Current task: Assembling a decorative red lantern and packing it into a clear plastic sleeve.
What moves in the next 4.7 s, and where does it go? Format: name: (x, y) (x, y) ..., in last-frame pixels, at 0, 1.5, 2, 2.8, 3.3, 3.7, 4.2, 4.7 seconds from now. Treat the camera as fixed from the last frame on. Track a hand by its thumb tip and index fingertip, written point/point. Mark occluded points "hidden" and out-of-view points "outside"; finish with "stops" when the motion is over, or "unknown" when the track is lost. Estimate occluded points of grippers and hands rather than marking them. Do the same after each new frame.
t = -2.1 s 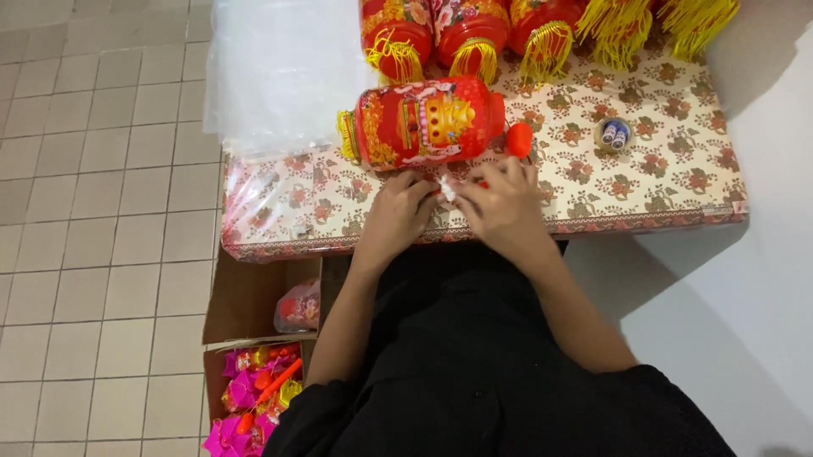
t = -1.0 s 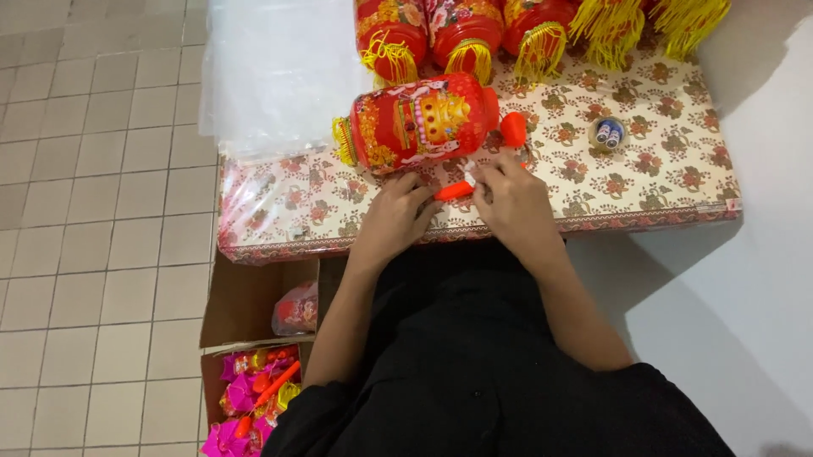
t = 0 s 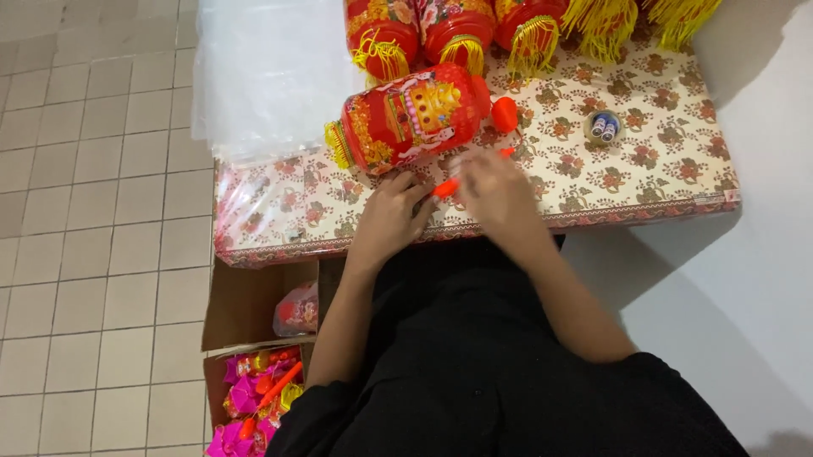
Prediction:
small white tissue wad: (457, 170) (466, 174) (466, 170) (470, 169) (505, 138) (502, 150) (503, 151) (515, 159)
left hand: (437, 200)/(435, 191) (443, 202)/(435, 191) (442, 206)/(427, 197) (444, 202)/(435, 193) (443, 204)/(436, 194) (441, 203)/(434, 194) (435, 203)/(432, 191) (418, 196)/(417, 182)
right hand: (456, 176)/(460, 175) (470, 178)/(472, 174) (467, 175)/(471, 174) (464, 179)/(473, 179) (502, 161)/(506, 164) (493, 168)/(506, 170) (495, 164)/(504, 166) (497, 171)/(496, 138)

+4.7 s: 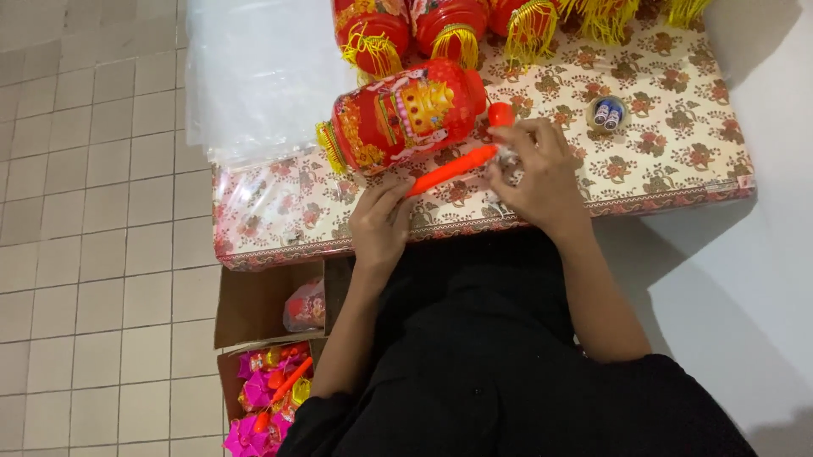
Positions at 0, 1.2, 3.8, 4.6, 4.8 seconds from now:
red decorative lantern with yellow tassel: (404, 117) (397, 103) (161, 194) (216, 199) (275, 183)
red plastic lantern handle stick: (447, 170) (415, 150) (141, 292) (177, 289) (241, 261)
clear plastic sleeve: hidden hidden (632, 63) (460, 112) (471, 117)
left hand: (414, 195)/(412, 180) (396, 117)/(408, 73) (140, 259)/(147, 207) (180, 255)/(194, 205) (247, 233)/(261, 191)
right hand: (495, 165)/(493, 131) (481, 154)/(522, 98) (547, 74)/(505, 100) (395, 190)/(412, 193) (402, 189)/(416, 188)

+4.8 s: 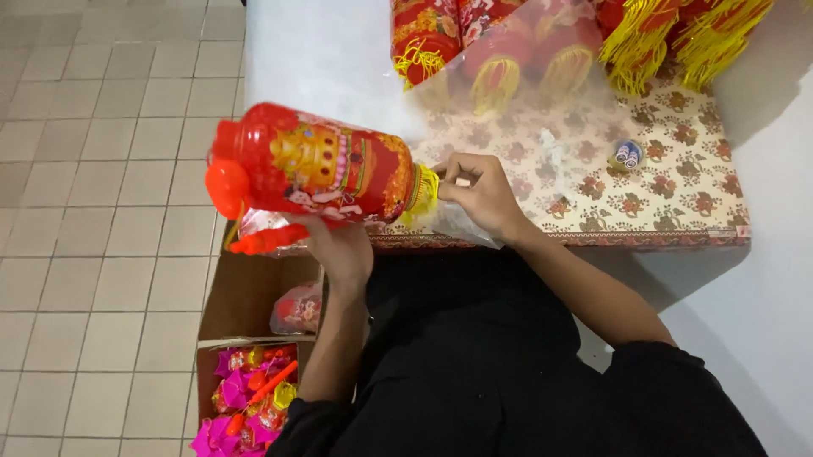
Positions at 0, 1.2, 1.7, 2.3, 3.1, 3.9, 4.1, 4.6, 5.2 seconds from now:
red decorative lantern with yellow tassel: (320, 168) (361, 151) (352, 148) (366, 153) (358, 150) (369, 149) (373, 156) (376, 157) (479, 159)
red plastic lantern handle stick: (277, 237) (342, 236) (339, 209) (327, 201) (320, 201) (327, 204) (314, 202) (363, 200) (491, 205)
clear plastic sleeve: (514, 133) (523, 135) (497, 145) (501, 162) stops
left hand: (293, 209)/(303, 174) (376, 198)/(373, 186) (331, 187)/(336, 159) (302, 187)/(280, 161) (348, 155)/(311, 166) (336, 170)/(297, 157) (341, 179)/(309, 156) (293, 212)/(302, 139) (338, 187)/(389, 177)
right hand: (437, 191)/(452, 192) (394, 194)/(404, 194) (385, 192)/(394, 194) (399, 157)/(414, 160) (367, 181)/(380, 181) (375, 173)/(375, 171) (368, 183)/(369, 180) (380, 187)/(384, 190) (369, 208)/(364, 208)

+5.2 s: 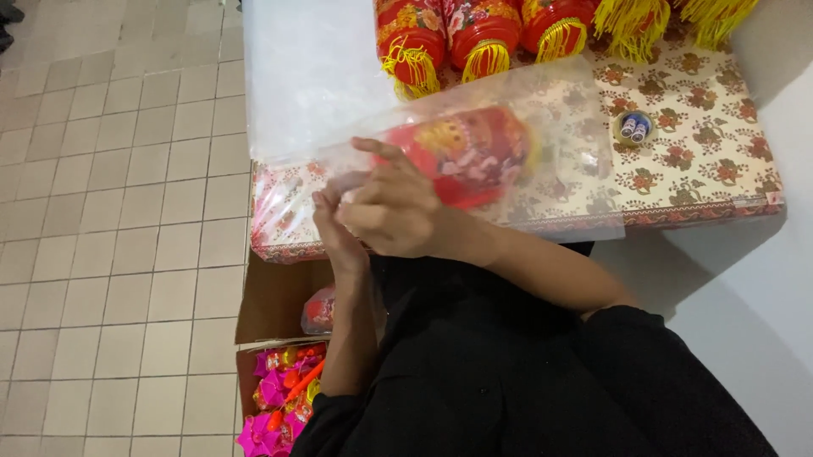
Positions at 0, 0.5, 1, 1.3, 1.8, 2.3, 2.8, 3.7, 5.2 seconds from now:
red decorative lantern with yellow tassel: (457, 152) (466, 157) (498, 134) (486, 143) (491, 139) (490, 162) (490, 138) (457, 118) (480, 128)
red plastic lantern handle stick: (464, 199) (483, 205) (498, 209) (498, 209) (492, 208) hidden hidden hidden hidden
clear plastic sleeve: (473, 159) (459, 164) (462, 164) (457, 165) (455, 164) (447, 130) (443, 92) (399, 76) (458, 132)
left hand: (321, 194)/(375, 178) (364, 194)/(375, 184) (407, 190)/(412, 173) (398, 174)/(397, 142) (321, 143)/(332, 167) (263, 115)/(277, 113) (287, 74)/(138, 26) (218, 64)/(140, 25) (286, 147)/(286, 146)
right hand: (336, 214)/(335, 214) (419, 190)/(416, 148) (402, 204)/(392, 166) (523, 110)/(515, 126) (562, 60)/(571, 99) (631, 41)/(635, 47) (667, 30)/(668, 32) (582, 102)/(591, 108) (621, 80)/(617, 81)

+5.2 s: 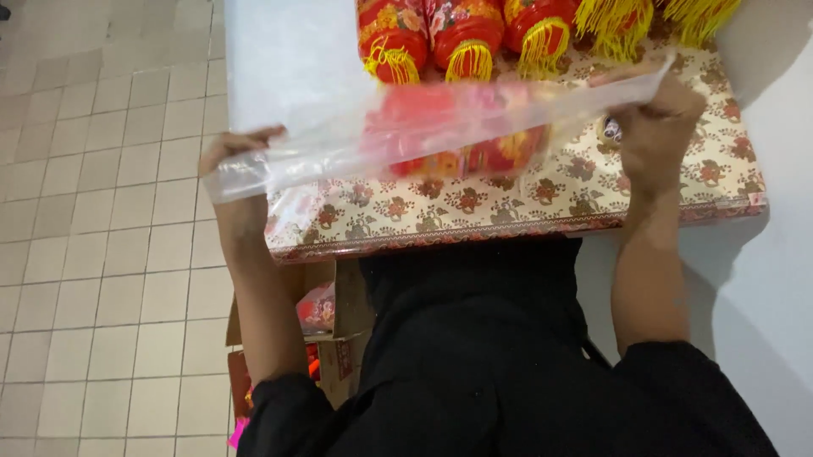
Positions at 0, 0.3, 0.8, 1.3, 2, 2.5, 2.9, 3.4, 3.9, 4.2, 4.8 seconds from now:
red decorative lantern with yellow tassel: (460, 129) (462, 167) (453, 160) (464, 161) (465, 154) (463, 148) (461, 148) (469, 153) (470, 152) (475, 144) (467, 137)
clear plastic sleeve: (438, 133) (437, 147) (431, 141) (446, 164) (437, 160) (437, 152) (437, 152) (435, 141) (433, 153) (440, 149) (437, 145)
left hand: (264, 150)/(263, 149) (282, 170)/(272, 160) (303, 170)/(287, 138) (278, 175)/(278, 189) (483, 203)/(469, 136) (459, 188)/(462, 150) (439, 144)/(445, 139) (429, 120)/(405, 78) (410, 131)/(428, 120) (464, 188)/(445, 128) (463, 177)/(476, 137)
right hand: (603, 79)/(599, 80) (601, 117)/(589, 111) (571, 131)/(576, 120) (582, 153)/(597, 138) (603, 119)/(581, 133) (536, 156)/(531, 151) (521, 147)/(523, 139) (534, 107)/(558, 81) (582, 94)/(542, 101) (582, 99)/(529, 106) (525, 161)/(509, 130)

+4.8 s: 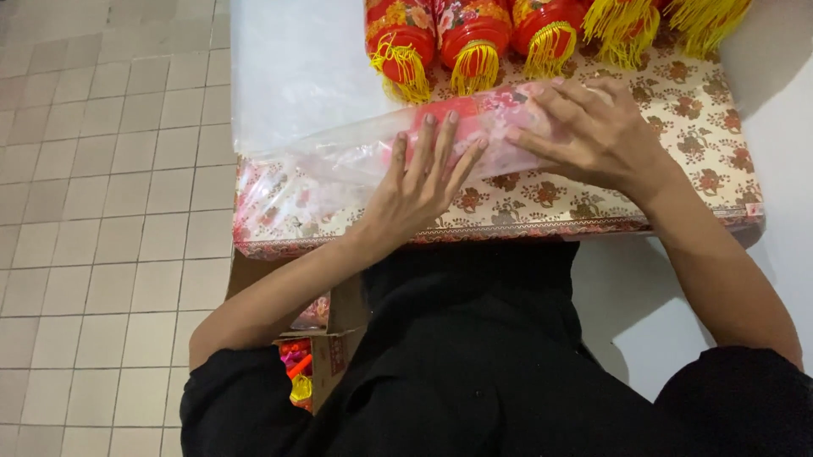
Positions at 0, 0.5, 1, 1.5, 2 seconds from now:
red decorative lantern with yellow tassel: (473, 137) (478, 156) stops
clear plastic sleeve: (442, 143) (440, 158) (440, 162) (437, 159) (439, 155)
left hand: (467, 177)/(482, 138) (396, 146)/(459, 111) (444, 159)/(442, 122) (480, 198)/(465, 115) (459, 211)/(468, 124)
right hand: (529, 163)/(515, 132) (533, 182)/(507, 113) (528, 180)/(502, 119) (524, 177)/(506, 125) (543, 179)/(540, 138)

